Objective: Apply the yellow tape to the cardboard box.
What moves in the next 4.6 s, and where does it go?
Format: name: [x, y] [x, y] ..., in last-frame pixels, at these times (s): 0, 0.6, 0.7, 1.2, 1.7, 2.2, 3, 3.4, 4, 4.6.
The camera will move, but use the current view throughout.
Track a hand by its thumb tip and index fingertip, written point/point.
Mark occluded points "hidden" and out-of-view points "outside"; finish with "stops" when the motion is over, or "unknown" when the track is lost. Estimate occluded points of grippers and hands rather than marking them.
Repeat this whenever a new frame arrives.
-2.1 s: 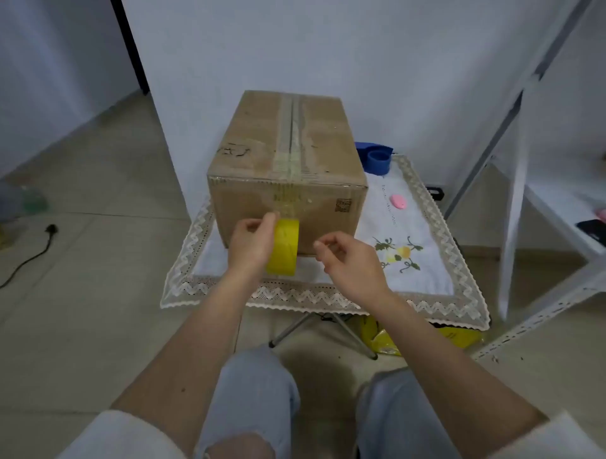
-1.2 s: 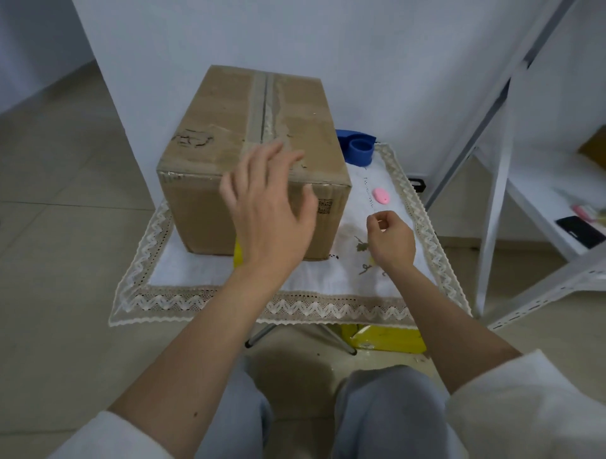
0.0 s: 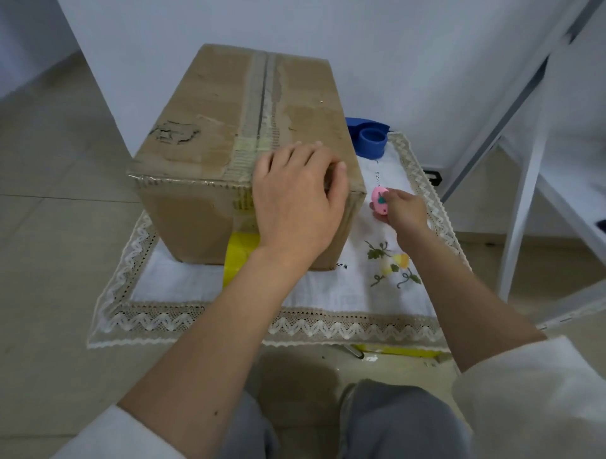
yellow tape roll: [241, 256] [241, 256] [241, 256] [260, 260] [259, 261] [260, 260] [261, 263] [258, 261] [253, 267] [249, 283]
small pink cutter: [381, 201] [391, 222] [382, 229] [336, 248] [283, 221] [275, 223] [249, 229] [239, 232] [234, 235] [303, 252]
left hand: [337, 160]/[331, 163] [236, 203]/[224, 193] [223, 215]/[212, 215] [242, 224]/[235, 233] [240, 226]/[236, 232] [243, 229]/[231, 228] [243, 235]/[234, 230] [234, 237]/[248, 277] [233, 235]/[263, 266] [234, 259]/[261, 273]
right hand: [388, 196]/[381, 195] [394, 222]/[381, 207] [385, 229]/[371, 212] [339, 236]/[322, 228] [275, 217]/[270, 212] [261, 218]/[263, 213] [245, 224]/[250, 216] [235, 224]/[246, 216] [239, 226]/[250, 221] [305, 243]/[308, 238]

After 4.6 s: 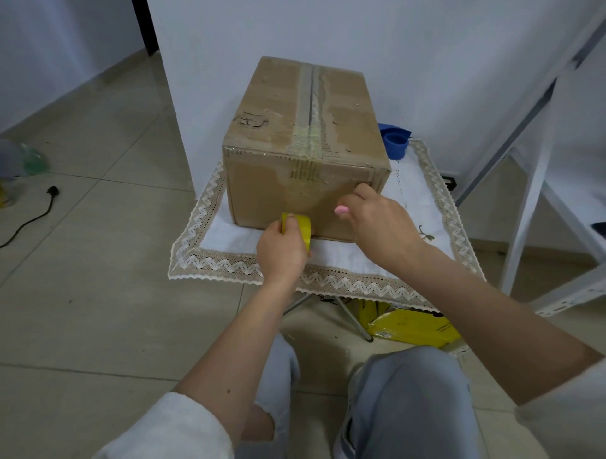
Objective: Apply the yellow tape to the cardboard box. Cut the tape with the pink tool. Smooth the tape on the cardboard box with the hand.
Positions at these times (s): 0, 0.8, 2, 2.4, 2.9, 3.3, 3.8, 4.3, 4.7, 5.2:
yellow tape roll: [297, 234] [368, 246] [402, 228] stops
small pink cutter: [342, 210] [407, 227] [431, 251] stops
left hand: [290, 213]/[306, 229] [367, 232]/[361, 254] [409, 244]/[408, 231] [407, 248]/[404, 237] [409, 247]/[412, 226] [380, 223]/[389, 219] [277, 148]/[289, 133] [300, 156]/[302, 138] [300, 164]/[300, 140] [299, 172]/[298, 141]
right hand: [343, 206]/[343, 204] [412, 225]/[403, 216] [435, 248]/[440, 244] [439, 250]/[443, 246] [442, 238]/[445, 233] [405, 204]/[400, 202] [333, 163]/[333, 157] [310, 153]/[306, 143] [309, 162]/[310, 142] [306, 171]/[311, 143]

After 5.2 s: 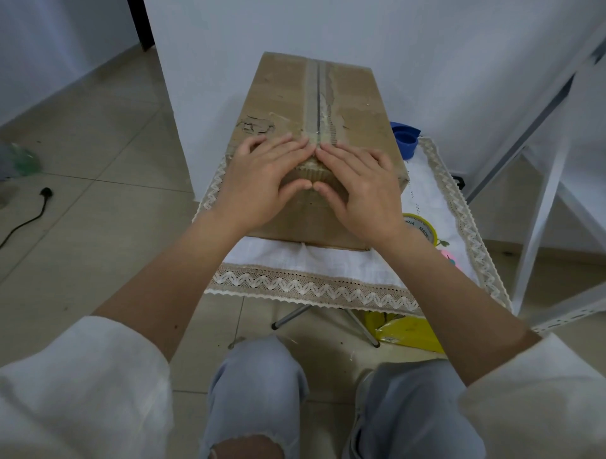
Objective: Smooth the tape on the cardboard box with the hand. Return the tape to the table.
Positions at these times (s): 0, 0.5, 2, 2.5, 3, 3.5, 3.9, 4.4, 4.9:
yellow tape roll: [418, 232] [418, 232] [418, 232] [418, 232] [418, 232] [418, 232] [418, 232] [413, 236] [450, 225]
left hand: [310, 179]/[308, 144] [311, 183]/[309, 145] [297, 217]/[308, 146] [312, 201]/[310, 146] [312, 199]/[313, 144] [350, 205]/[368, 153] [414, 255]/[428, 233] [427, 258]/[423, 241] [454, 246]/[453, 235]
right hand: [318, 177]/[323, 146] [314, 192]/[323, 148] [316, 211]/[327, 151] [315, 197]/[324, 152] [324, 201]/[324, 154] [427, 174]/[421, 154] [470, 226]/[464, 220] [467, 232]/[462, 227] [477, 221]/[448, 229]

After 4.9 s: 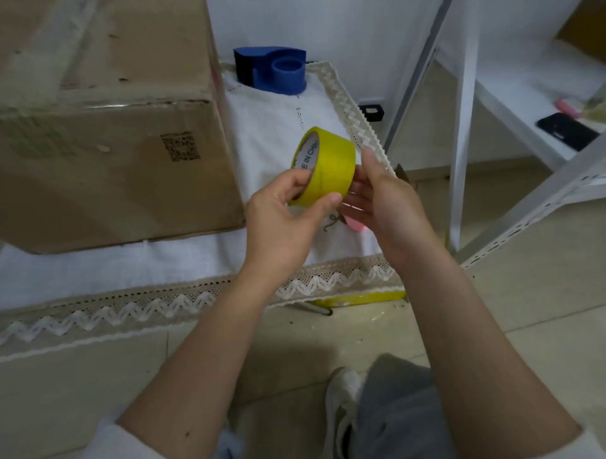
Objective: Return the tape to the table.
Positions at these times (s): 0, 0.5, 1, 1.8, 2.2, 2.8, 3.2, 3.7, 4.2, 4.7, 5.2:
yellow tape roll: [323, 167] [311, 166] [302, 173] [299, 170] [301, 172] [301, 171] [299, 173] [288, 170] [282, 169] stops
left hand: [337, 196]/[329, 180] [331, 195]/[319, 180] [326, 194]/[308, 182] [328, 203]/[300, 201] [332, 204]/[306, 200] [332, 203]/[307, 200] [334, 202]/[309, 196] [322, 190]/[305, 174] [321, 192]/[302, 177] [323, 197]/[305, 182] [321, 189]/[302, 177]
right hand: [364, 152]/[332, 172] [332, 156]/[322, 159] [327, 173]/[318, 153] [329, 188]/[308, 161] [336, 183]/[310, 159] [334, 188]/[311, 158] [331, 190]/[308, 156] [334, 177]/[331, 148] [322, 176]/[323, 165] [329, 172]/[326, 175] [315, 172]/[316, 159]

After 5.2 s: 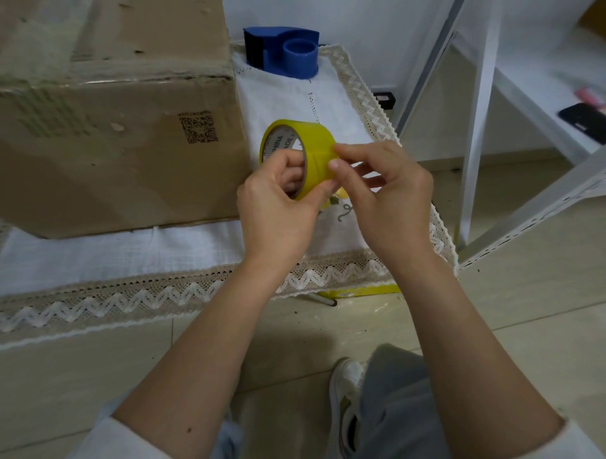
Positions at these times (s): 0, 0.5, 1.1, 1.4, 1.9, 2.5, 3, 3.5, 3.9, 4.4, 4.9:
yellow tape roll: [299, 160] [308, 164] [304, 161] [312, 165] [301, 163] [318, 177] [313, 181] [315, 180] [312, 181] [315, 179] [323, 183]
left hand: [341, 176]/[321, 163] [345, 182]/[324, 169] [345, 184]/[324, 171] [346, 182]/[324, 170] [341, 183]/[326, 173] [346, 182]/[329, 193] [340, 187]/[326, 193] [345, 185]/[325, 192] [339, 177]/[322, 193] [345, 166]/[323, 187] [344, 171]/[335, 149]
right hand: [335, 158]/[337, 145] [348, 154]/[345, 159] [344, 157]/[340, 155] [347, 156]/[344, 158] [331, 160]/[329, 151] [348, 159]/[344, 159] [333, 168]/[345, 138] [342, 159]/[341, 159] [344, 159]/[343, 160] [347, 156]/[347, 159] [350, 146]/[347, 145]

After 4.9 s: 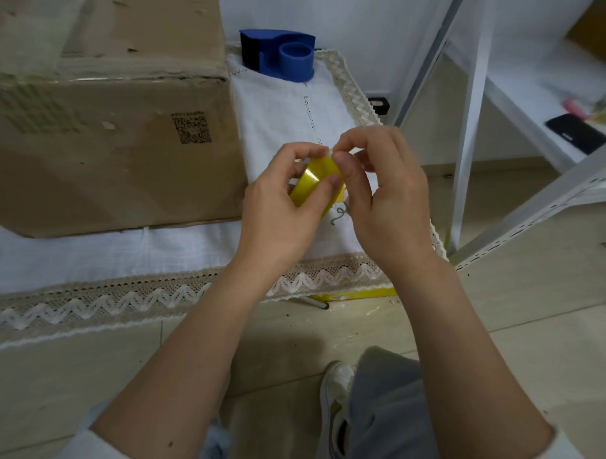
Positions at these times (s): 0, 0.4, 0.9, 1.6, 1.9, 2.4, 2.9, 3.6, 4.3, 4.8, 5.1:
yellow tape roll: [316, 186] [316, 199] [325, 192] [320, 204] [317, 204] [319, 200] [323, 202] [324, 203] [323, 203] [321, 205] [326, 204]
left hand: [338, 175]/[329, 152] [334, 179]/[333, 158] [328, 162]/[331, 164] [316, 158]/[318, 164] [314, 155]/[316, 161] [324, 174]/[314, 157] [313, 160]/[297, 157] [318, 168]/[311, 137] [317, 170]/[314, 145] [315, 170]/[319, 143] [328, 177]/[317, 144]
right hand: [344, 150]/[341, 149] [341, 152]/[337, 154] [347, 143]/[344, 137] [345, 158]/[345, 148] [345, 155]/[342, 151] [347, 154]/[347, 150] [346, 160]/[359, 157] [335, 171]/[339, 146] [338, 170]/[336, 160] stops

